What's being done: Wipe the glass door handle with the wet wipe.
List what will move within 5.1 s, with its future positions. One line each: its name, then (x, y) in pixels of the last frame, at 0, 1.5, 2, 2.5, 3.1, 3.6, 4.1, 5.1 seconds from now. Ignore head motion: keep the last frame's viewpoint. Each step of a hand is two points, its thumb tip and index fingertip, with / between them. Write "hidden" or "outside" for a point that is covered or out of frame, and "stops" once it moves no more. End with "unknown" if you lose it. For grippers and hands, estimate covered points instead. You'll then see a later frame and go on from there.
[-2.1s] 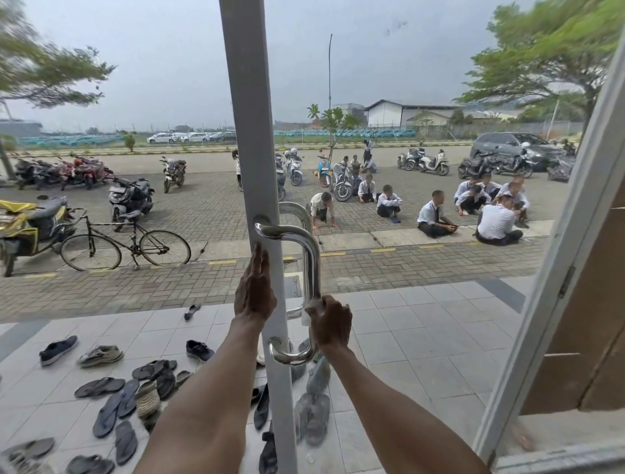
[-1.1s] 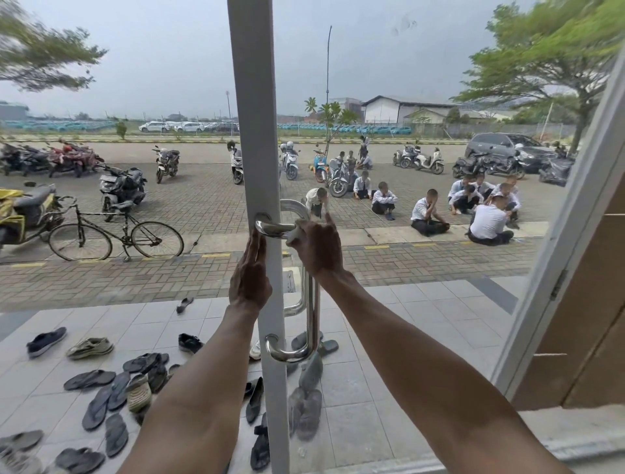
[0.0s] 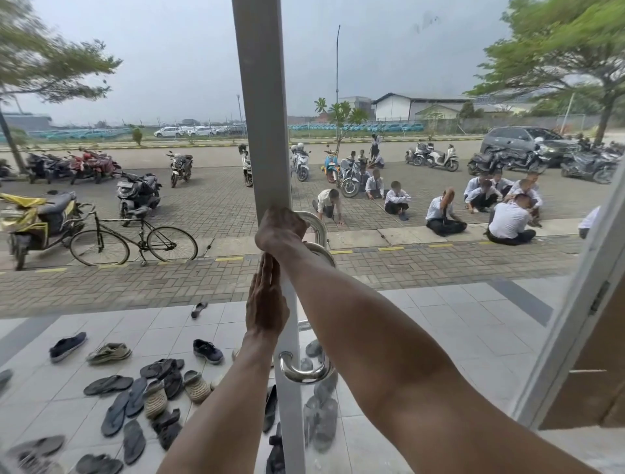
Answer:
white wet wipe: hidden (294, 248) (303, 249) (306, 249) (328, 269) (302, 248) (328, 274) (322, 264)
left hand: (275, 283)/(271, 258) (283, 299)/(271, 249) (293, 302)/(273, 252) (284, 297)/(278, 249) (290, 255)/(287, 237) (288, 259)/(289, 247) stops
right hand: (267, 230)/(264, 229) (291, 259)/(306, 241) (305, 258)/(317, 246) (308, 258)/(318, 249) (317, 275)/(335, 273) (306, 256)/(314, 243) (313, 270)/(331, 280) (309, 258)/(328, 269)

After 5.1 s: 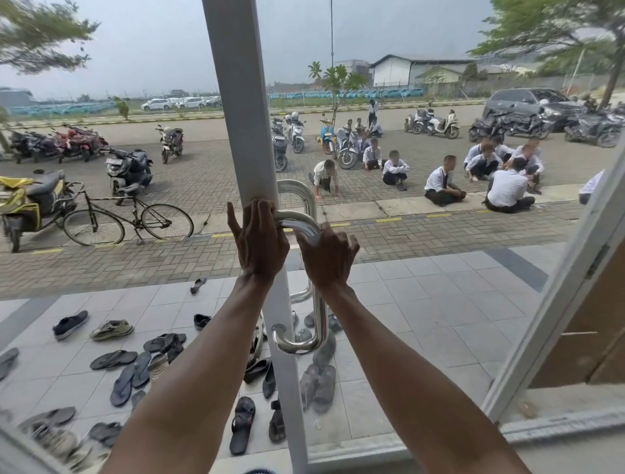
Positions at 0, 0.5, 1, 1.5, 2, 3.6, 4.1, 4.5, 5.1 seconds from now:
white wet wipe: (310, 234) (316, 243) (315, 295) (316, 268) (316, 265) (318, 303) hidden hidden hidden
right hand: (295, 228)/(317, 239) (295, 231)/(313, 246) (301, 292)/(309, 298) (301, 260)/(308, 272) (299, 256)/(304, 270) (310, 289)/(313, 300) unknown

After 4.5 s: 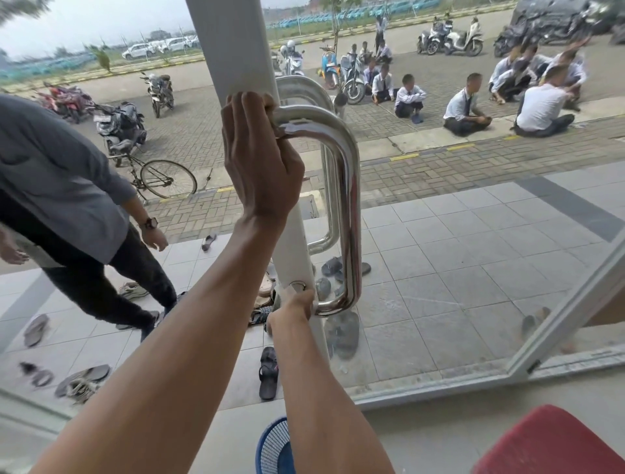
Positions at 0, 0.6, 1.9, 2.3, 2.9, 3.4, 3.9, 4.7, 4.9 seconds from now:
white wet wipe: hidden hidden (351, 274) (346, 214) (290, 116) (329, 120) (276, 121) (232, 126) (241, 122)

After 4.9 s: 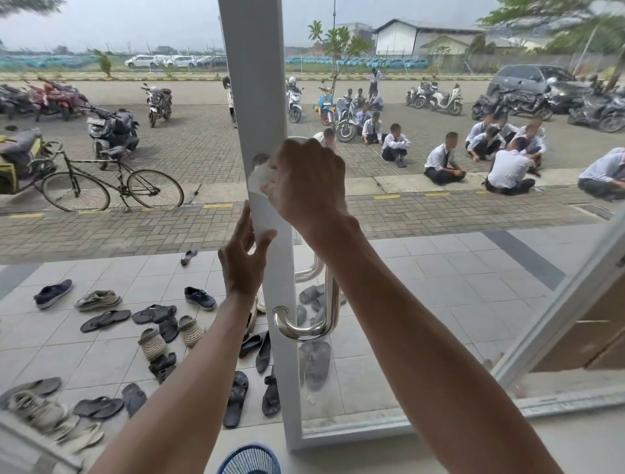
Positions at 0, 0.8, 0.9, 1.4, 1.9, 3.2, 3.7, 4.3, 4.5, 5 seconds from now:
white wet wipe: (261, 179) (264, 177) (264, 177) (266, 176) (329, 192) (334, 300) (333, 320) (318, 332) (307, 335) (285, 340)
left hand: (273, 231)/(246, 203) (251, 251)/(252, 235) (246, 251)/(248, 239) (273, 232)/(246, 204) stops
right hand: (272, 175)/(276, 171) (249, 163)/(236, 170) (250, 162)/(231, 168) (284, 178)/(271, 171) (314, 197)/(336, 186) (316, 296)/(339, 296) (317, 316)/(335, 318) (304, 316)/(315, 332) (293, 318)/(302, 337) (277, 303)/(280, 329)

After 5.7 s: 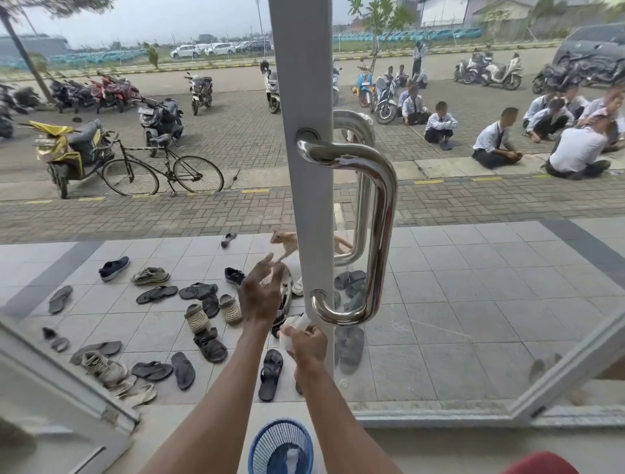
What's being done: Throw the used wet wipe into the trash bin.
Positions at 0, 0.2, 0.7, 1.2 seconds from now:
white wet wipe: (293, 329) (278, 345) (268, 407) (280, 454)
left hand: (284, 265)/(272, 254) (262, 310)/(265, 317) (263, 395)/(266, 399) (281, 462)/(279, 455)
right hand: (281, 332)/(292, 330) (267, 348)/(275, 345) (262, 405)/(266, 399) (276, 460)/(277, 452)

